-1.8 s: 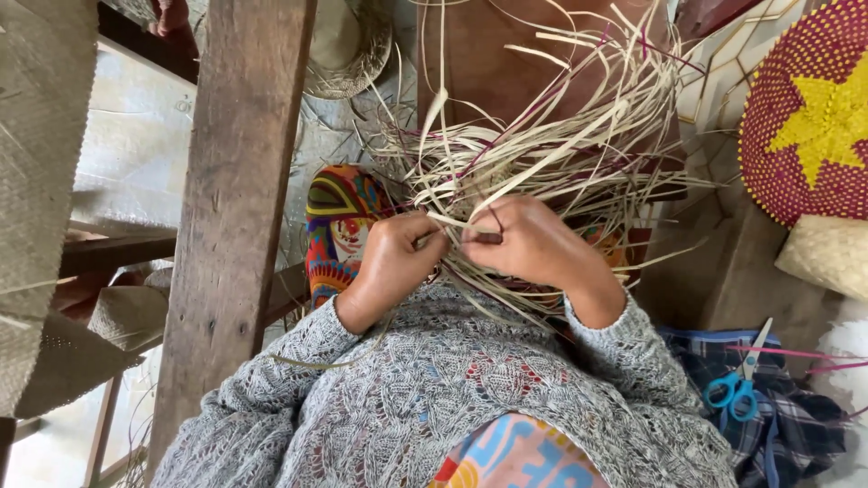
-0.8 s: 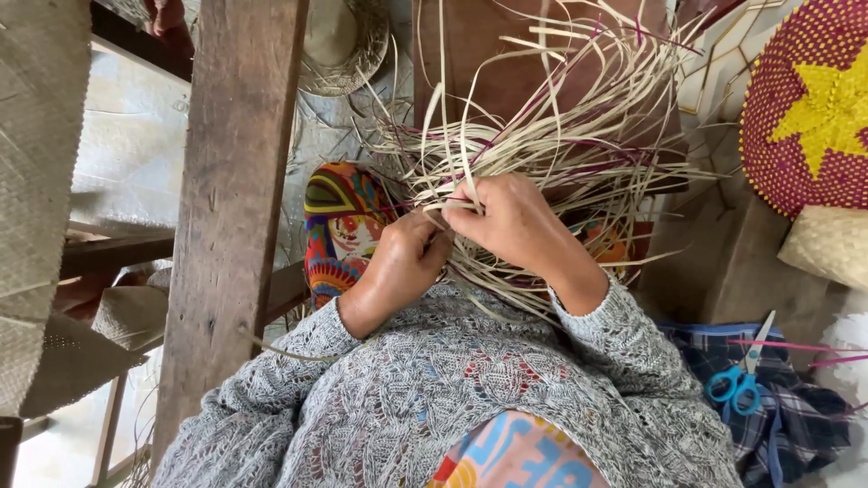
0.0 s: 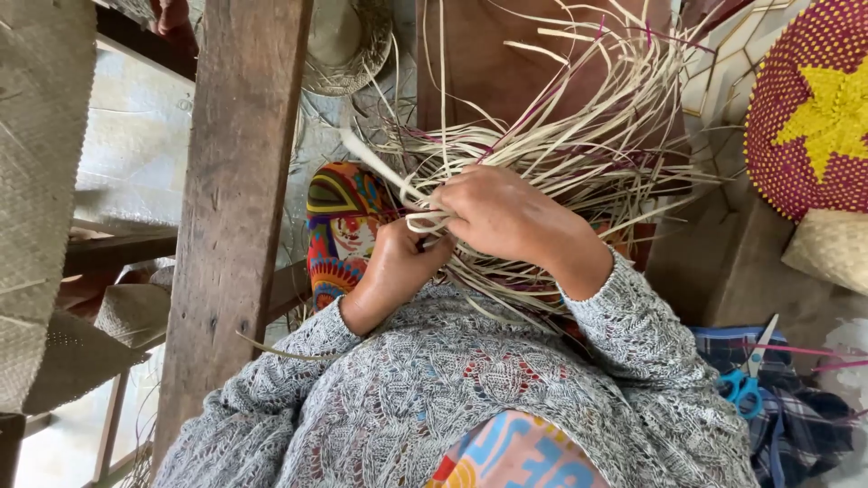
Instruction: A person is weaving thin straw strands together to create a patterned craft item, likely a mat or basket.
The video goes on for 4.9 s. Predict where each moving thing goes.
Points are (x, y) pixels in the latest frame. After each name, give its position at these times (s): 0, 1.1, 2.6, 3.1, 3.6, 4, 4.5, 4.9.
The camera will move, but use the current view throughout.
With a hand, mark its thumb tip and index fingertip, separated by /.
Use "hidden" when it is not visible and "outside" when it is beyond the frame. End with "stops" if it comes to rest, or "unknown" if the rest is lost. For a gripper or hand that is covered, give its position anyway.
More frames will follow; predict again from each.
straw weaving with loose cream and purple strands: (496, 176) (489, 175) (484, 181) (488, 185) (485, 182) (487, 182) (484, 196) (483, 193)
left hand: (452, 231)/(434, 256) (442, 219)/(443, 231) (440, 214)/(437, 212) (444, 218)/(445, 214) (450, 221)/(455, 211) (456, 230)/(455, 226) (455, 210)/(445, 231) (448, 203)/(445, 217)
right hand: (446, 219)/(449, 222) (457, 232)/(441, 219) (468, 228)/(476, 232) (468, 242)/(475, 249) (457, 202)/(451, 208) (451, 214)/(439, 216) unknown

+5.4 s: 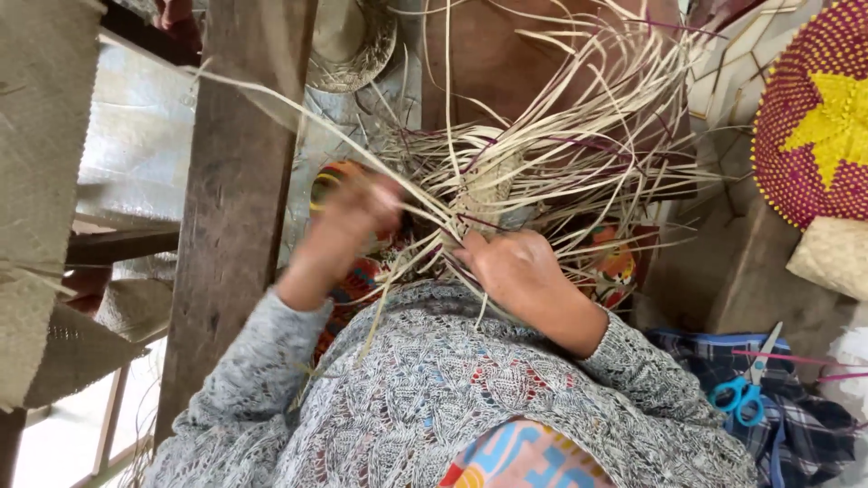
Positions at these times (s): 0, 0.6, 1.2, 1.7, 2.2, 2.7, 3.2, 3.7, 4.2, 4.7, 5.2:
straw weaving with loose cream and purple strands: (483, 192) (479, 187) (479, 179) (480, 174) (482, 168) (493, 185) (481, 178) (480, 176) (475, 178) (482, 181) (484, 186)
left hand: (377, 181)/(391, 180) (426, 205)/(421, 223) (458, 222)/(452, 221) (464, 215)/(448, 169) (463, 213)/(437, 150) (471, 203)/(451, 184) (472, 263)/(470, 262) (448, 204)/(446, 201) (322, 176)/(321, 170) (466, 211)/(461, 211) (464, 226)/(464, 232)
right hand: (463, 256)/(478, 255) (455, 250)/(470, 242) (458, 215)/(457, 215) (454, 199)/(474, 215) (464, 204)/(476, 207) (355, 371)/(342, 385) (463, 199)/(464, 197) (463, 202)/(477, 199) (475, 194)/(483, 196) (486, 198)/(482, 194) (478, 230)/(489, 242)

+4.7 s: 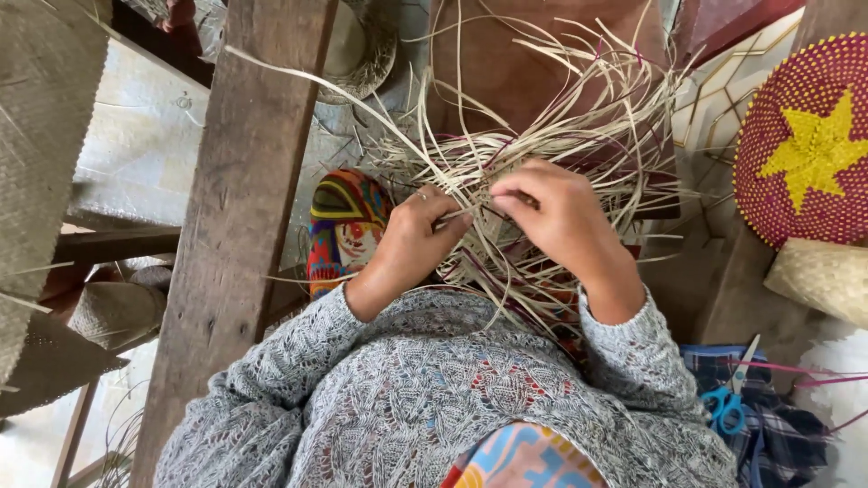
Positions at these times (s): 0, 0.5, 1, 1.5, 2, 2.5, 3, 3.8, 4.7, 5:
straw weaving with loose cream and purple strands: (488, 190) (489, 195) (490, 196) (494, 192) (498, 204) (493, 201) (492, 198) (493, 188) stops
left hand: (470, 218)/(465, 218) (469, 233)/(469, 239) (469, 246)/(474, 252) (472, 256)/(464, 266) (472, 250)/(476, 255) (464, 244)/(470, 239) (464, 236)/(470, 234) (463, 240)/(461, 240) (463, 255)/(452, 256) (453, 243)/(444, 254)
right hand: (492, 206)/(489, 202) (482, 237)/(492, 249) (494, 234)/(494, 230) (465, 242)/(473, 240) (489, 281)/(485, 279) (478, 264)/(482, 253) (481, 258)/(484, 259) (465, 229)/(469, 231) (466, 236)/(453, 232) (475, 257)/(478, 252)

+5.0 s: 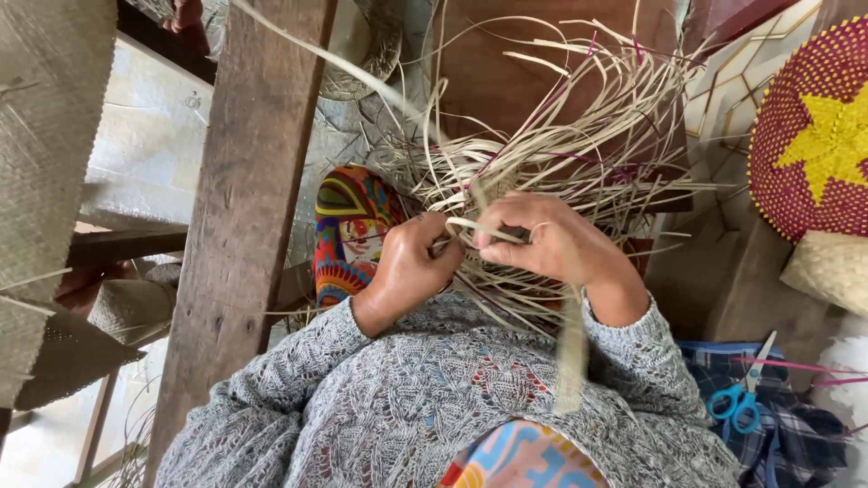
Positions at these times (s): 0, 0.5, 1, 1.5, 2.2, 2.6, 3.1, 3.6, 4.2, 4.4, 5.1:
straw weaving with loose cream and purple strands: (496, 183) (500, 187) (499, 187) (497, 179) (497, 183) (500, 186) (503, 185) (500, 186) (502, 191) (498, 199) (489, 199)
left hand: (458, 239)/(449, 250) (456, 238)/(456, 250) (460, 231)/(458, 251) (465, 251)/(461, 252) (466, 240)/(454, 253) (454, 230)/(442, 255) (455, 234)/(433, 259) (457, 238)/(434, 261) (466, 237)/(441, 261) (461, 228)/(451, 253) (401, 169)/(402, 182)
right hand: (478, 253)/(482, 248) (489, 241)/(501, 247) (489, 251)/(499, 252) (459, 229)/(456, 228) (478, 243)/(465, 222) (490, 252)/(491, 246) (477, 234)/(486, 239) (478, 241)/(479, 254) (524, 256)/(522, 245) (592, 93)/(661, 66) (479, 259)/(495, 275)

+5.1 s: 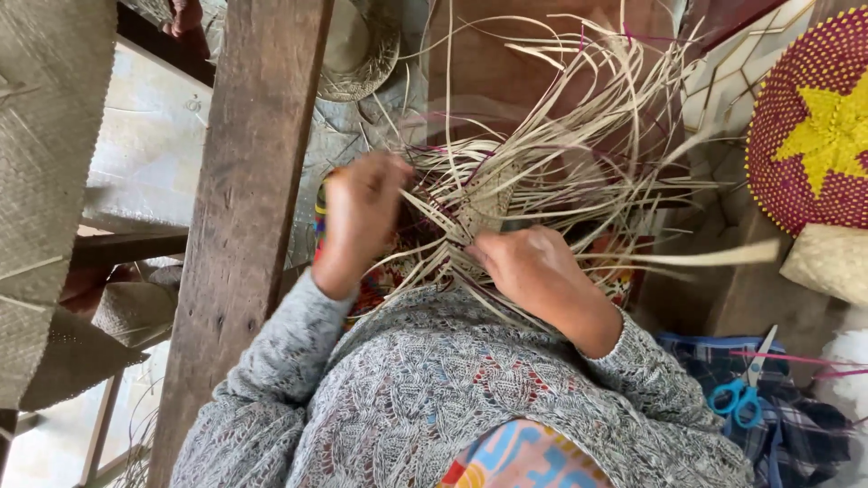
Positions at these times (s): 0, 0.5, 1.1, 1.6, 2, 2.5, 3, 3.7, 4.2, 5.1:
straw weaving with loose cream and purple strands: (486, 197) (486, 189) (488, 183) (488, 170) (490, 160) (489, 157) (473, 150) (478, 145) (474, 156) (488, 173)
left hand: (398, 168)/(399, 181) (462, 226)/(442, 235) (463, 188)/(464, 203) (471, 201)/(465, 202) (466, 191)/(456, 167) (464, 183)/(443, 142) (455, 221)/(444, 226) (414, 160)/(409, 160) (426, 185)/(424, 173) (467, 222)/(470, 222)
right hand: (477, 257)/(493, 272) (475, 248)/(483, 258) (476, 225)/(483, 230) (480, 191)/(475, 191) (466, 185)/(478, 190) (444, 234)/(425, 232) (456, 156)/(451, 146) (457, 160)/(462, 163) (474, 170)/(476, 179) (498, 202)/(502, 216)

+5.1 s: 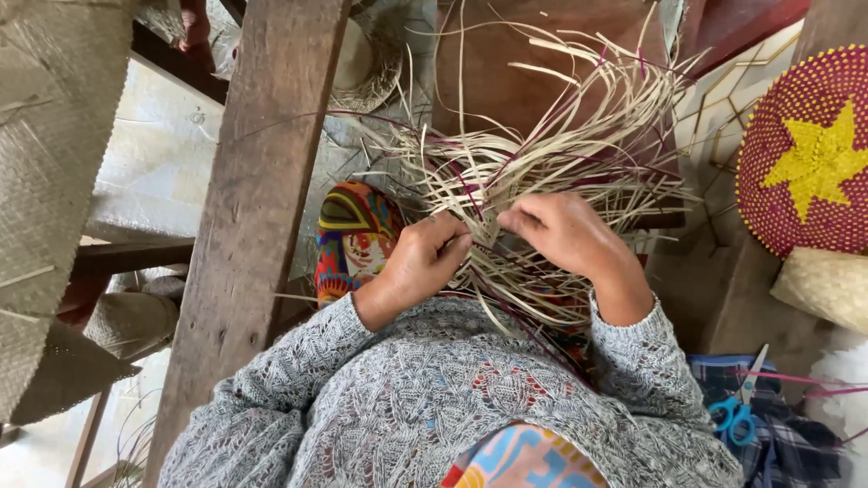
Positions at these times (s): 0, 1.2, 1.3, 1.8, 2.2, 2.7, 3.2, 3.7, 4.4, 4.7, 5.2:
straw weaving with loose cream and purple strands: (491, 192) (504, 196) (505, 192) (506, 200) (505, 206) (504, 210) (511, 214) (516, 208) (510, 208) (515, 209) (517, 209)
left hand: (471, 239)/(473, 240) (485, 260)/(475, 271) (481, 258)/(479, 265) (480, 249)/(488, 247) (480, 243)/(490, 243) (480, 244)/(489, 247) (487, 253)/(495, 252) (486, 258)/(488, 261) (479, 246)/(485, 255) (478, 247)/(484, 245) (477, 247)/(480, 251)
right hand: (501, 221)/(504, 234) (480, 249)/(489, 255) (477, 246)/(487, 253) (494, 268)/(498, 265) (501, 263)/(499, 253) (495, 257)/(501, 258) (506, 265)/(507, 283) (487, 257)/(503, 272) (493, 272)/(501, 271) (515, 263)/(515, 265) (507, 270)/(507, 270)

